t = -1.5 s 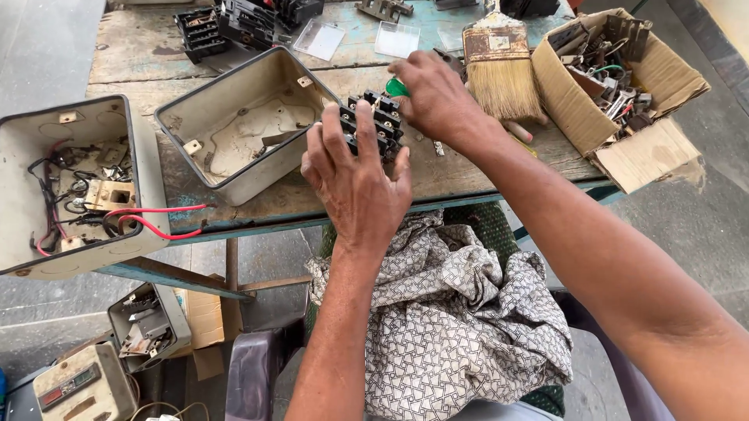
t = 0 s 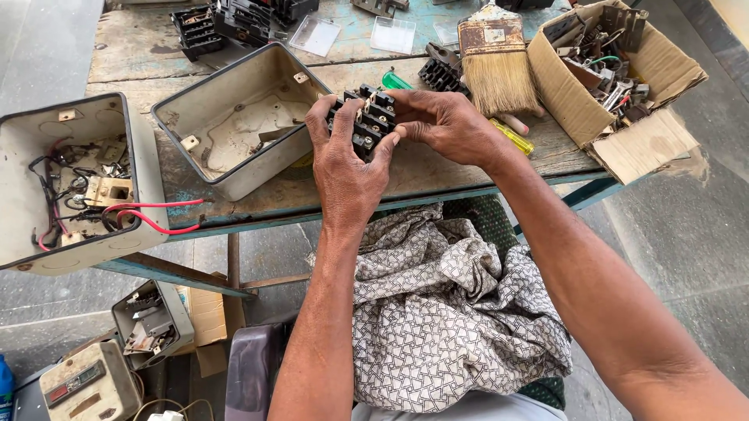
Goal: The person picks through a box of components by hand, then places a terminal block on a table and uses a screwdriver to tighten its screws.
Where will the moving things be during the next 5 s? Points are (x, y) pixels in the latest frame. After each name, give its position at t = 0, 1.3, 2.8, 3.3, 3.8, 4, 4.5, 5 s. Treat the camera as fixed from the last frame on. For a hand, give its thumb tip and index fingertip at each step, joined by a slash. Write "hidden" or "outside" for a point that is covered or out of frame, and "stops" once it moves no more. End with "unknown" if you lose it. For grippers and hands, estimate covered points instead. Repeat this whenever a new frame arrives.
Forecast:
black terminal block with metal contacts: (365, 122) (382, 144) (372, 153) stops
left hand: (398, 137)/(362, 101) (377, 194)/(356, 98) (379, 197)/(349, 113) stops
right hand: (399, 132)/(387, 92) (397, 191)/(391, 104) (407, 138)/(405, 126) (405, 141)/(404, 132) (407, 139)/(407, 129) (407, 140)/(408, 131) (397, 144)/(405, 130) (400, 128)/(407, 124)

